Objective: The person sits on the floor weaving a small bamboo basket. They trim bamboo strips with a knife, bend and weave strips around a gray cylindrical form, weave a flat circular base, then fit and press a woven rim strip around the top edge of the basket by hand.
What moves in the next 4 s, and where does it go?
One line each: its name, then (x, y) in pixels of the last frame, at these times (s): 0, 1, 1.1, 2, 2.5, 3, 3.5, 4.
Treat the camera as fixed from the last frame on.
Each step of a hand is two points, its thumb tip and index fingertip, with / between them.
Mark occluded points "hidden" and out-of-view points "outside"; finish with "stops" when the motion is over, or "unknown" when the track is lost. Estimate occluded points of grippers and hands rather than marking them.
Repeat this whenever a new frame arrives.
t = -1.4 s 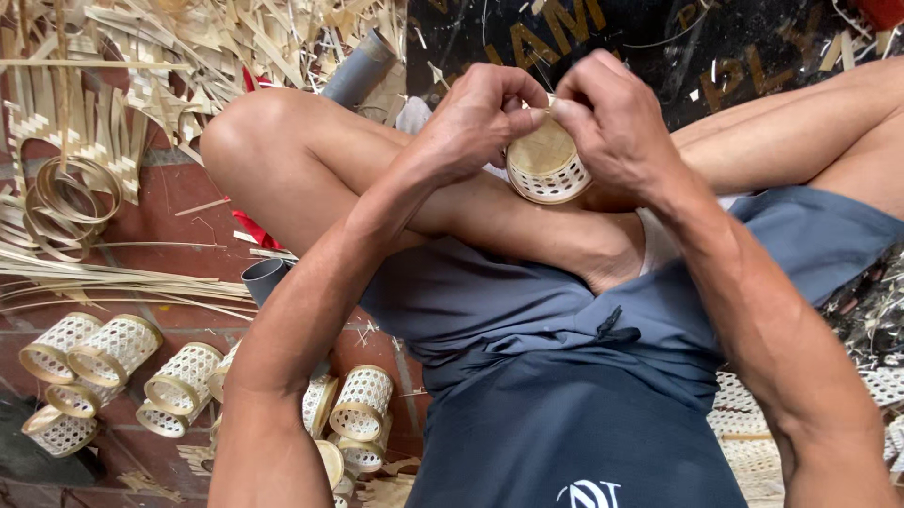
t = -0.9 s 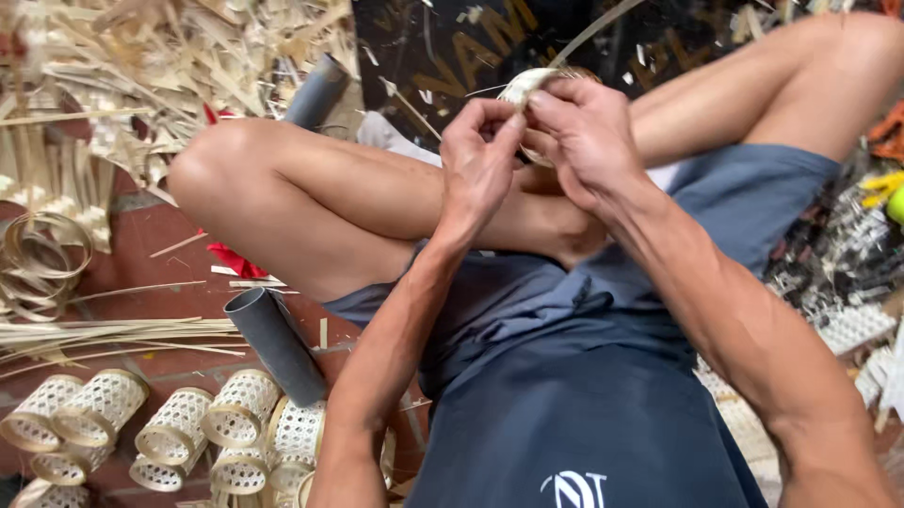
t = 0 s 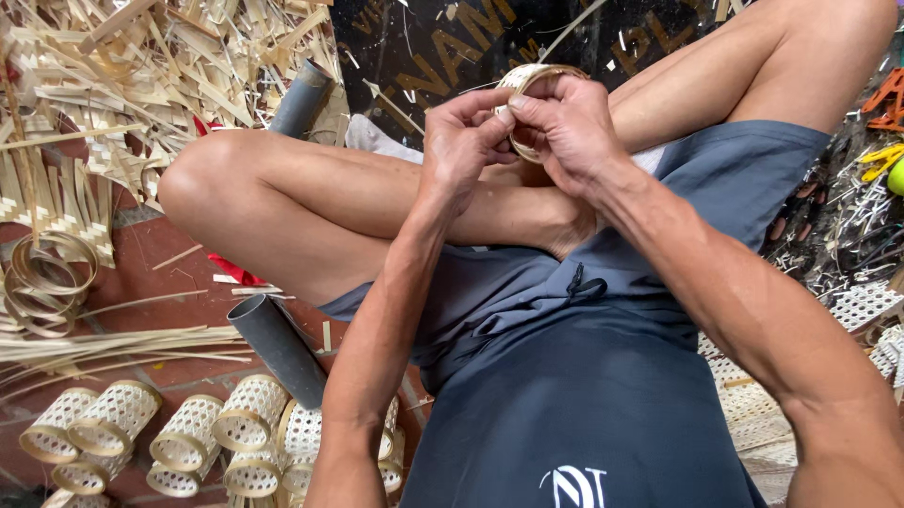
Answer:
small woven bamboo basket: (538, 107) (531, 120) (530, 119) (526, 103) (546, 90) (559, 86) (554, 89) (551, 92)
thin bamboo rim strip: (554, 48) (513, 84) (513, 84) (500, 60) (508, 104) (538, 80) (538, 82) (529, 85)
left hand: (514, 101)/(522, 84) (501, 104)/(502, 102) (510, 93)/(504, 96) (482, 93)/(485, 88) (501, 89)/(503, 79) (534, 99)/(531, 94) (537, 96)/(531, 91) (529, 99)/(524, 96)
right hand: (508, 88)/(504, 85) (531, 75)/(537, 76) (531, 73)/(535, 74) (558, 43)/(581, 45) (546, 154)/(554, 141) (534, 141)/(537, 130) (533, 145)/(537, 128) (521, 142)/(528, 125)

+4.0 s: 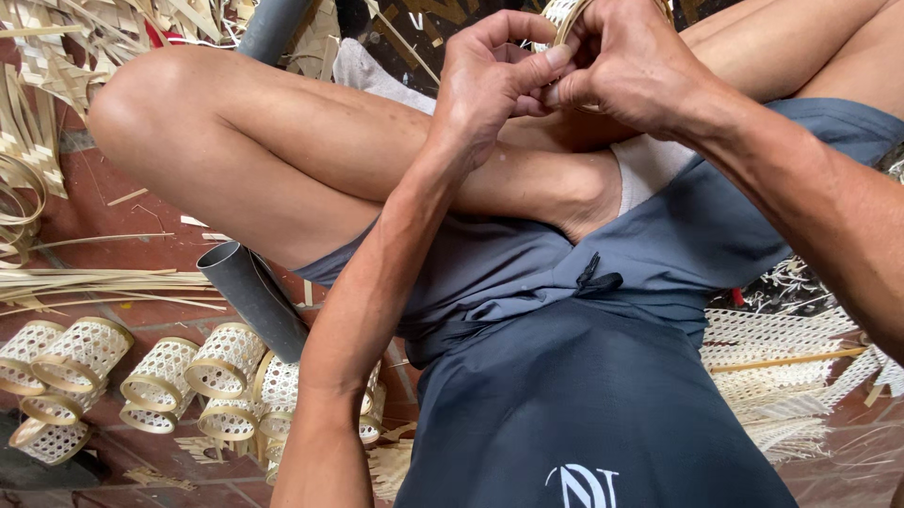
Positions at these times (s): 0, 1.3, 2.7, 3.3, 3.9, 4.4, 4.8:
small woven bamboo basket: (593, 35) (592, 34) (557, 212) (590, 175) (586, 233) (555, 250) (535, 248)
thin bamboo rim strip: (568, 23) hidden (545, 151) (550, 136) (587, 245) (566, 271) (552, 266)
left hand: (565, 42)/(559, 38) outside (509, 172)/(522, 146) (557, 152)/(555, 130) (562, 274)/(551, 261) (543, 294)/(545, 266) (524, 273)/(524, 254)
right hand: (547, 96)/(558, 75) (560, 4)/outside (571, 165)/(592, 151) (605, 147)/(558, 124) (625, 247)/(611, 215) (604, 266)/(596, 247) (577, 277)/(574, 252)

